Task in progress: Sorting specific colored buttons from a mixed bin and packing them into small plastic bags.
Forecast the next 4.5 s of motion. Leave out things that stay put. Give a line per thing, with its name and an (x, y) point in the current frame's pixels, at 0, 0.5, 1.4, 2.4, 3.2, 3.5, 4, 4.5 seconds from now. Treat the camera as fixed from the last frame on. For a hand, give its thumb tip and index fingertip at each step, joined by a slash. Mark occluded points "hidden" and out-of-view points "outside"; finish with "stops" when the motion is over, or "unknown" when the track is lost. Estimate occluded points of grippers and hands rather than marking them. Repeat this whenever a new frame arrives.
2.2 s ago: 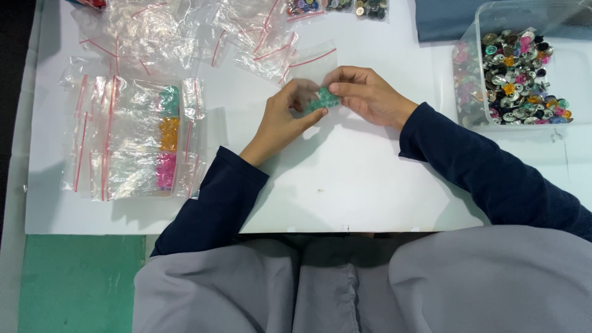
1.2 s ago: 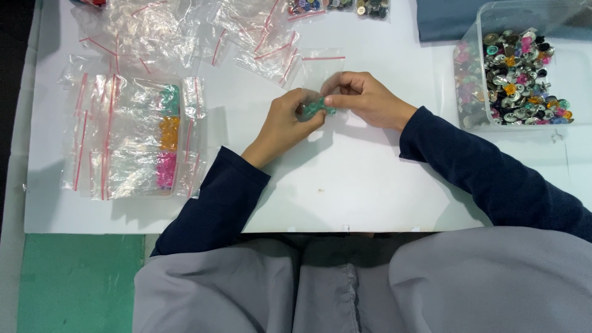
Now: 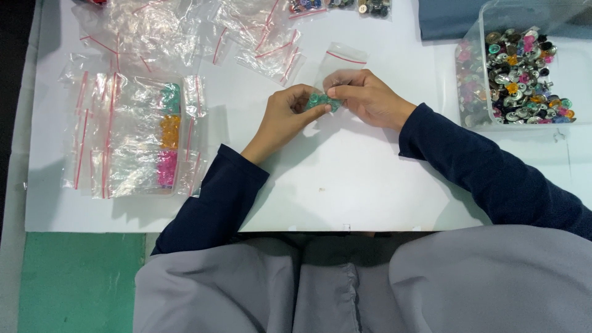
small zip bag of teal buttons: (335, 79) (335, 76) (325, 76) (325, 91) (317, 109) (322, 110) (299, 94) (180, 135)
left hand: (330, 108)/(323, 101) (329, 102)/(322, 89) (314, 84)/(314, 91) (320, 91)/(316, 81) (300, 75)/(311, 89) (303, 80)/(314, 88) (268, 82)/(286, 75) (187, 208)/(151, 206)
right hand: (327, 94)/(322, 93) (325, 91)/(324, 83) (321, 91)/(324, 91) (316, 113)/(315, 108) (324, 76)/(317, 96) (330, 73)/(315, 91) (308, 116)/(299, 105) (203, 157)/(191, 134)

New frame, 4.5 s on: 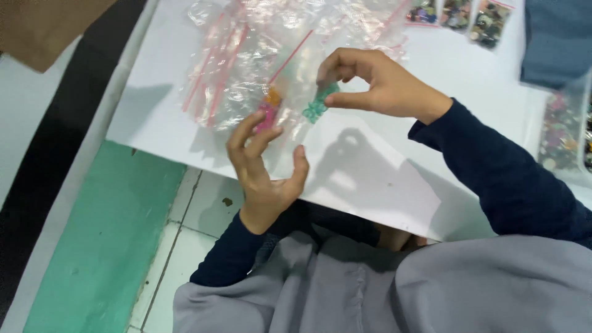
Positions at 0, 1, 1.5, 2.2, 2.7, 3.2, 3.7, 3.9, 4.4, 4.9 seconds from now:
small zip bag of teal buttons: (305, 81) (248, 103) (247, 105) (236, 97) stops
left hand: (297, 144)/(278, 129) (264, 131)/(265, 123) (262, 133)/(266, 123) (353, 137)/(352, 130) (392, 149)/(391, 125) (462, 161)/(463, 135) outside (576, 157)/outside (563, 173)/outside (569, 154)/(588, 125)
right hand: (326, 104)/(319, 83) (272, 116)/(271, 109) (278, 100)/(273, 93) (353, 113)/(339, 102) (403, 152)/(401, 127) (465, 169)/(466, 143) outside outside (584, 173)/outside (582, 170)/outside

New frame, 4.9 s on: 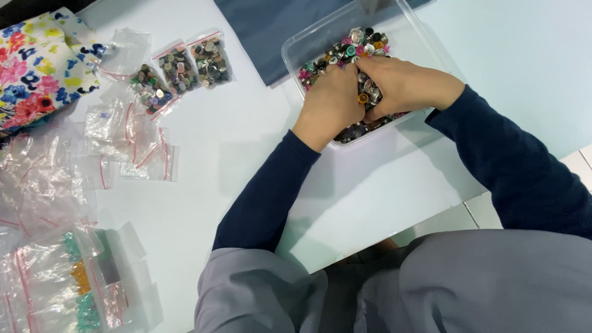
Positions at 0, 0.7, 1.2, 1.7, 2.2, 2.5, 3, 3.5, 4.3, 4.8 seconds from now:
handful of mixed buttons: (366, 91) (367, 48) (371, 50) (368, 48) (369, 49) (371, 49) (372, 49) (373, 52) hidden hidden
left hand: (358, 113)/(351, 80) (349, 59)/(362, 38) (352, 46)/(362, 33) (351, 59)/(356, 31) (353, 51)/(359, 31) (368, 44)/(364, 48) (344, 52)/(368, 36) (348, 62)/(359, 27) (330, 85)/(344, 75) (339, 68)/(356, 57)
right hand: (368, 127)/(357, 83) (373, 61)/(366, 36) (383, 33)/(362, 24) (372, 65)/(360, 31) (379, 56)/(366, 33) (381, 67)/(367, 35) (379, 32)/(362, 26) (385, 52)/(357, 26) (377, 66)/(362, 54) (371, 64)/(362, 59)

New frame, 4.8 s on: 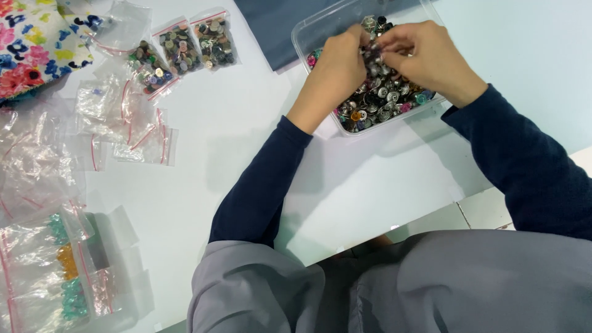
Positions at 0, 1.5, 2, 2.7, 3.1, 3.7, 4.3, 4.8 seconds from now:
handful of mixed buttons: hidden hidden hidden (380, 83) (389, 57) (386, 44) stops
left hand: (349, 58)/(368, 48) (371, 37)/(356, 53) (351, 54)/(358, 30) (357, 85)/(356, 85) (376, 34)/(364, 29) (376, 39)/(366, 41) (367, 32)/(360, 48) (359, 21)/(356, 21)
right hand: (384, 56)/(374, 50) (384, 42)/(378, 33) (390, 42)/(381, 34) (376, 106)/(364, 80) (383, 52)/(366, 46) (400, 51)/(366, 27) (395, 28)/(370, 35) (392, 41)/(365, 22)

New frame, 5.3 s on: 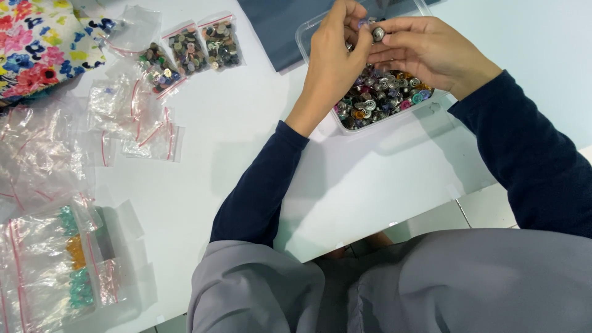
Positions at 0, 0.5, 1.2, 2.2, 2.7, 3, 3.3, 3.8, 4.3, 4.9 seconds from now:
translucent purple button: (364, 24) (348, 37) (270, 114) (266, 119) stops
translucent purple button: (383, 59) (367, 58) (286, 121) (271, 112) (278, 112) (283, 111) stops
handful of mixed buttons: hidden hidden hidden hidden hidden hidden hidden (377, 85) (377, 53) (389, 53)
left hand: (364, 27)/(364, 20) (347, 42)/(354, 33) (270, 121)/(264, 111) (268, 126)/(263, 115) (272, 116)/(263, 100) (357, 101)/(343, 72) (368, 122)/(364, 61) (357, 93)/(363, 75) (365, 48)/(368, 41) (365, 41)/(373, 39)
right hand: (382, 40)/(364, 34) (365, 57)/(364, 81) (285, 125)/(281, 116) (278, 116)/(269, 107) (288, 145)/(263, 120) (380, 112)/(369, 68) (373, 126)/(366, 54) (383, 104)/(373, 68) (374, 71)/(366, 54) (396, 21)/(375, 30)

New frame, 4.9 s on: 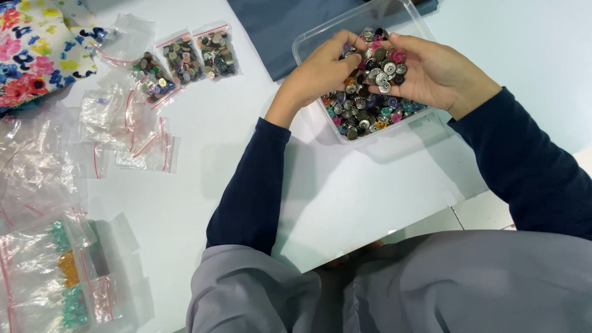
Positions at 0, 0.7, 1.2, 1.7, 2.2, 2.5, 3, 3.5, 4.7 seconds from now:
translucent purple button: hidden hidden hidden hidden hidden hidden (382, 66) (383, 60) (378, 54)
handful of mixed buttons: (380, 67) (381, 59) (380, 61) (390, 55) hidden hidden hidden hidden hidden
left hand: (356, 55)/(364, 52) (362, 65)/(366, 47) (357, 64)/(369, 41) (362, 60)/(367, 39) (349, 87)/(356, 87) (339, 87)/(352, 93) (346, 86)/(352, 89) (357, 67)/(358, 77) (370, 56)/(357, 39)
right hand: (387, 36)/(366, 44) (388, 39)/(374, 42) (388, 52)/(374, 39) (389, 54)/(377, 34) (365, 99)/(370, 79) (382, 86)/(369, 84) (388, 67)/(372, 70) (388, 57)/(374, 61) (375, 58)/(366, 56)

